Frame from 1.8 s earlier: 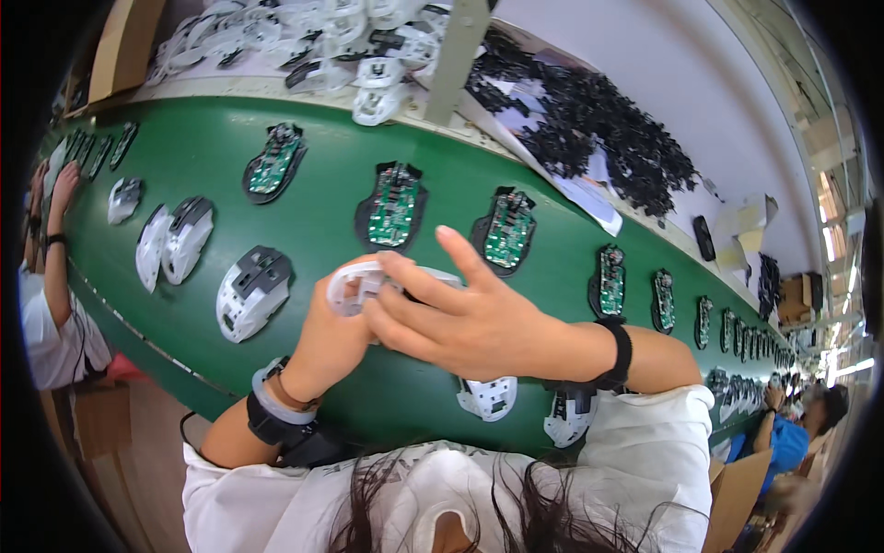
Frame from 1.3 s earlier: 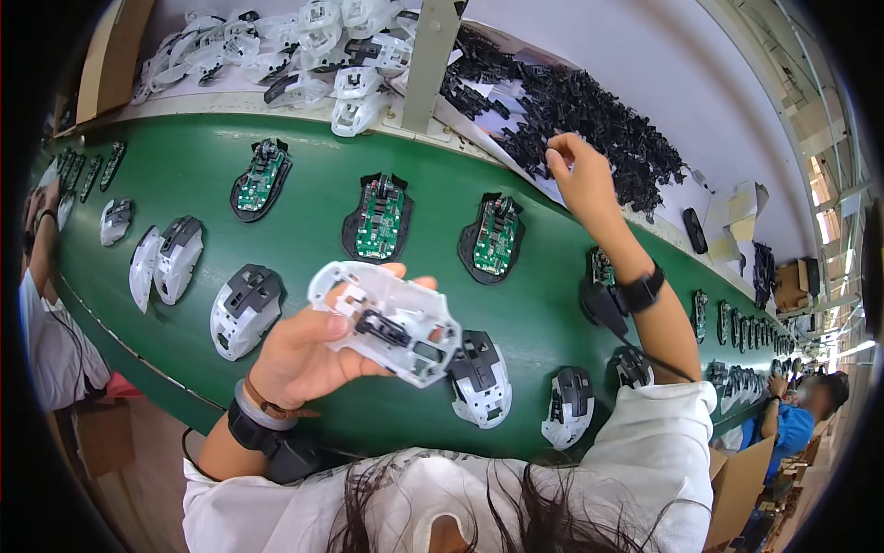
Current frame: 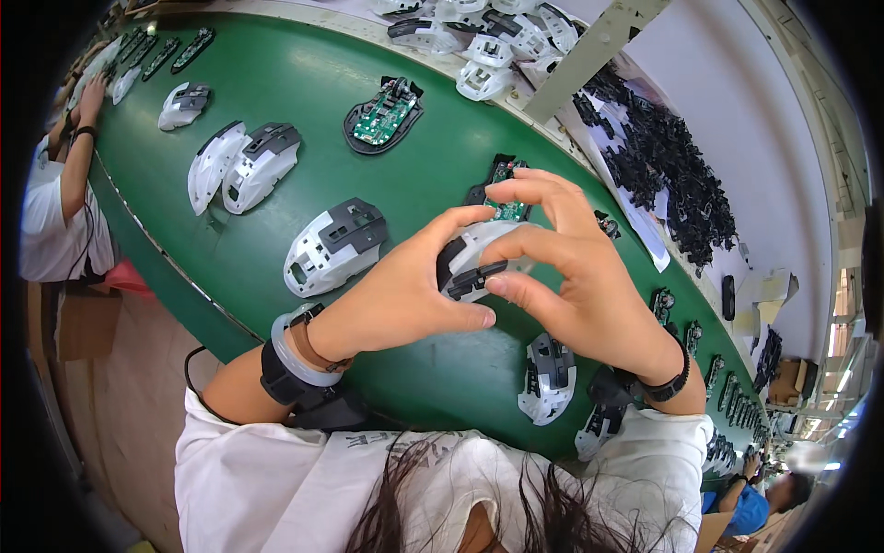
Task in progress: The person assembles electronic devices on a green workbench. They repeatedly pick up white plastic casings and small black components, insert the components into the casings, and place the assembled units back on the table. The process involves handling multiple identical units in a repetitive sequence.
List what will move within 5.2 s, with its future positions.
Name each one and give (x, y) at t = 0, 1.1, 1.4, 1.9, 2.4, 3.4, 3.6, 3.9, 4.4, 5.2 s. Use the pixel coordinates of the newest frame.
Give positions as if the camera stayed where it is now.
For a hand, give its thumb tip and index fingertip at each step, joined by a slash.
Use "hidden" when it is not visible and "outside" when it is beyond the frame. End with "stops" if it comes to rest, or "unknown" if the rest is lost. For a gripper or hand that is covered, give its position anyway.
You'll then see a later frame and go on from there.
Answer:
white and grey mouse casing: (483, 259) (483, 289) (515, 378) stops
white and grey mouse casing: (334, 246) (334, 246) (334, 246) (353, 246) (482, 252) (461, 243) (461, 244) (460, 232) (441, 228) (450, 232)
black plastic insert: hidden hidden hidden hidden (540, 272) (475, 246) (473, 245) (474, 235) (447, 230) (439, 246)
left hand: (496, 324)/(488, 213) (457, 326)/(479, 254) (435, 370)/(495, 349) (344, 282)/(352, 209) (454, 189)/(513, 215) (453, 197)/(508, 212) (459, 203)/(505, 202) (453, 212)/(504, 193) (455, 246)/(473, 199) (415, 205)/(461, 192)
right hand: (502, 291)/(495, 263) (482, 334)/(506, 233) (571, 343)/(577, 304) (696, 266)/(710, 260) (559, 279)/(564, 263) (513, 265)/(514, 246) (513, 270)/(513, 254) (510, 267)/(516, 257) (492, 273)/(473, 238) (649, 184)/(659, 163)

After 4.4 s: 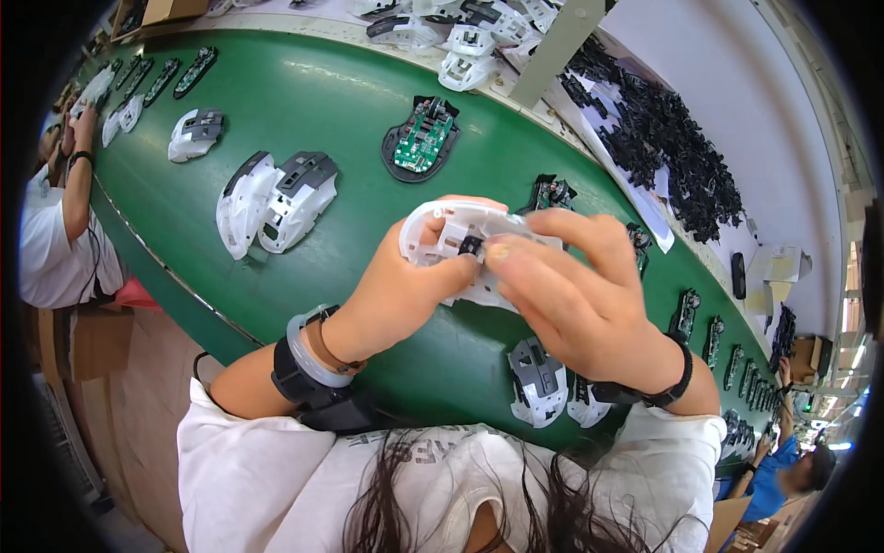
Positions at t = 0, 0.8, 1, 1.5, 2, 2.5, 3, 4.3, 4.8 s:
white and grey mouse casing: (470, 250) (472, 251) (467, 240) (472, 217) (462, 224) (471, 233) (449, 316) (529, 380) (529, 380)
white and grey mouse casing: (297, 200) (297, 200) (297, 200) (297, 200) (297, 200) (297, 200) (297, 200) (297, 200) (340, 199)
white and grey mouse casing: (245, 203) (245, 203) (245, 203) (245, 203) (245, 203) (245, 203) (245, 203) (220, 168) (266, 161)
black plastic insert: (472, 247) (464, 260) (449, 245) hidden hidden hidden hidden hidden hidden
black side button piece: hidden hidden (639, 174) (565, 211) (466, 259) (475, 240) hidden hidden hidden
black plastic insert: hidden hidden hidden hidden hidden hidden hidden (625, 213) (590, 232)
left hand: (479, 260)/(494, 213) (441, 227)/(480, 204) (456, 263)/(477, 205) (472, 265)/(472, 189) (471, 286)/(469, 193) (473, 282)/(468, 203) (416, 344)/(475, 287) (221, 187)/(221, 156) (334, 190)/(355, 162)
right hand: (517, 286)/(501, 260) (657, 177)/(666, 155) (638, 178)/(641, 166) (572, 222)/(573, 192) (496, 271)/(479, 241) (482, 254)/(476, 180) (491, 356)/(502, 267) (639, 221)/(642, 216) (607, 251)/(619, 235)

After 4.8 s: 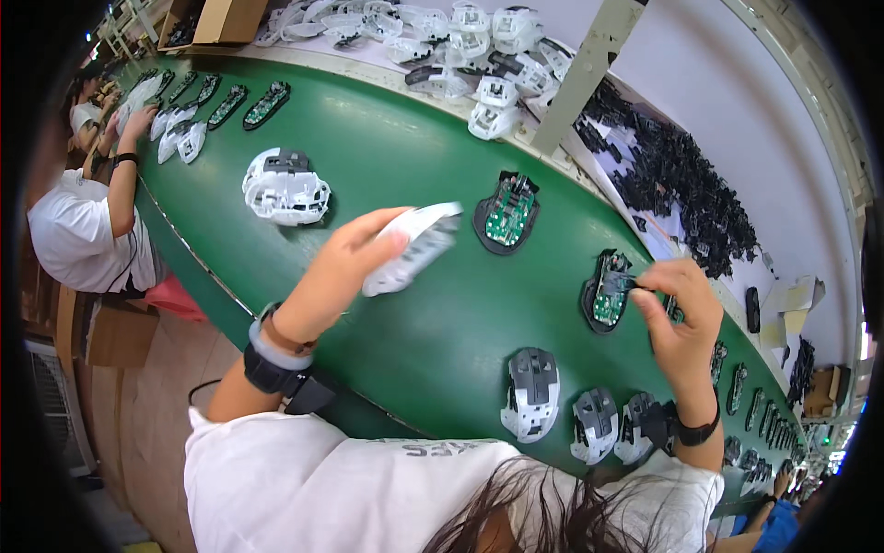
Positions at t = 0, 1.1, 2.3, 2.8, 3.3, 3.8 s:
white and grey mouse casing: (412, 247) (498, 279) (499, 295) (496, 304) (469, 311) (485, 288)
black plastic insert: (620, 282) (517, 274) (509, 295) (498, 302) (472, 310) (466, 292)
left hand: (408, 239)/(419, 214) (497, 292)/(516, 244) (500, 310)/(517, 260) (496, 319)/(513, 277) (456, 317)/(484, 278) (460, 313)/(507, 265)
right hand: (634, 298)/(644, 284) (534, 290)/(540, 279) (522, 319)/(539, 305) (519, 342)/(509, 317) (587, 317)/(586, 290) (696, 245)/(700, 235)

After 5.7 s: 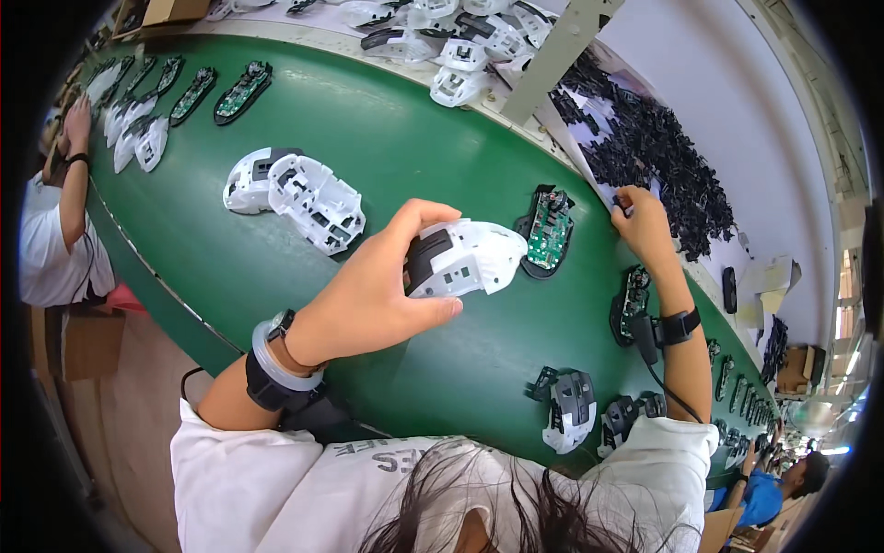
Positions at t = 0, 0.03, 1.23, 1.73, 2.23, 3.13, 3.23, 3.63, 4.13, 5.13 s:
white and grey mouse casing: (464, 259) (463, 259) (447, 264) (491, 340) (526, 403) stops
white and grey mouse casing: (316, 202) (316, 202) (316, 202) (316, 202) (357, 225) (456, 243) (439, 243) (412, 241) (402, 244) (414, 266)
black side button piece: (623, 206) (622, 203) (472, 263) hidden hidden hidden hidden hidden hidden hidden
black plastic insert: hidden hidden hidden hidden hidden (466, 242) (451, 240) (428, 243) (411, 245) (433, 268)
left hand: (456, 303)/(454, 220) (454, 303)/(453, 222) (465, 301)/(468, 230) (421, 361)/(470, 300) (351, 284)/(428, 213) (457, 289)/(454, 161) (446, 266)/(466, 180) (422, 266)/(444, 181) (412, 266)/(438, 194) (416, 289)/(455, 214)
right hand: (617, 205)/(619, 192) (619, 203)/(620, 192) (484, 283)/(475, 220) (568, 385)/(580, 344) (589, 370)/(594, 349) (481, 267)/(480, 229) (470, 262)/(460, 229) (454, 264)/(443, 227) (456, 278)/(439, 239) (462, 293)/(465, 217)

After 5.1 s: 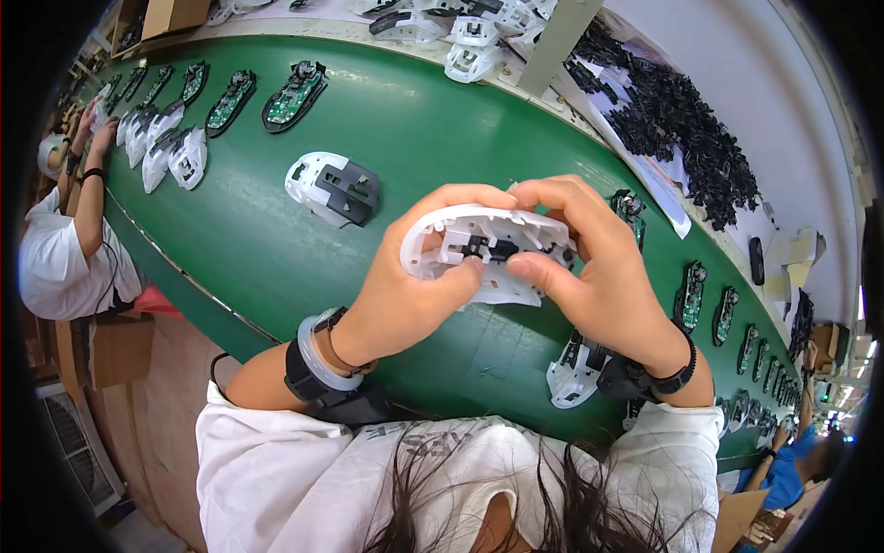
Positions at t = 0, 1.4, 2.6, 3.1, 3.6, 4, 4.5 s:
white and grey mouse casing: (486, 253) (483, 252) (475, 248) (472, 250) (482, 266) (529, 372) (529, 372)
white and grey mouse casing: (333, 188) (333, 188) (333, 188) (333, 188) (333, 188) (333, 188) (383, 210)
black plastic insert: (488, 250) (456, 257) hidden hidden hidden hidden hidden
black side button piece: hidden (659, 141) (480, 242) (468, 247) hidden hidden hidden
left hand: (472, 270)/(505, 200) (470, 292)/(496, 211) (480, 311)/(506, 233) (478, 281)/(496, 224) (459, 299)/(486, 218) (451, 362)/(534, 348) (350, 249)/(410, 170)
right hand: (514, 272)/(515, 202) (659, 147)/(661, 130) (535, 278)/(503, 251) (500, 272)/(504, 194) (475, 303)/(497, 212) (621, 255)/(625, 240) (709, 201)/(716, 196)

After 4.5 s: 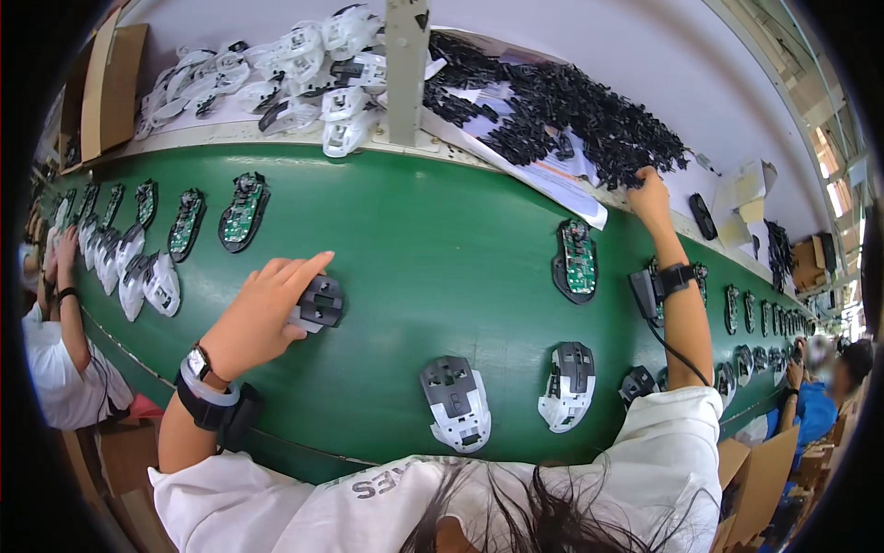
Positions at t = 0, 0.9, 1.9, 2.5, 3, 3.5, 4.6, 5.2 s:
white and grey mouse casing: (307, 300) (335, 318) (325, 328) (327, 313) (341, 337) (320, 300) (338, 296) (320, 301)
black plastic insert: (634, 181) (359, 325) (347, 309) (347, 324) (347, 335) hidden hidden hidden
black plastic insert: hidden hidden hidden hidden hidden (567, 132) (423, 254) (423, 254)
left hand: (296, 337)/(326, 258) (315, 268)/(374, 273) (327, 319)/(381, 279) (355, 319)/(371, 284) (331, 340)/(359, 308) (337, 341)/(347, 258) (334, 334)/(337, 261) (315, 330)/(338, 274)
right hand: (633, 184)/(639, 177) (390, 326)/(372, 305) (373, 312)/(349, 295) (381, 336)/(343, 322) (480, 193)/(468, 166) (568, 137)/(561, 125) (542, 145)/(556, 140) (509, 159)/(518, 153)

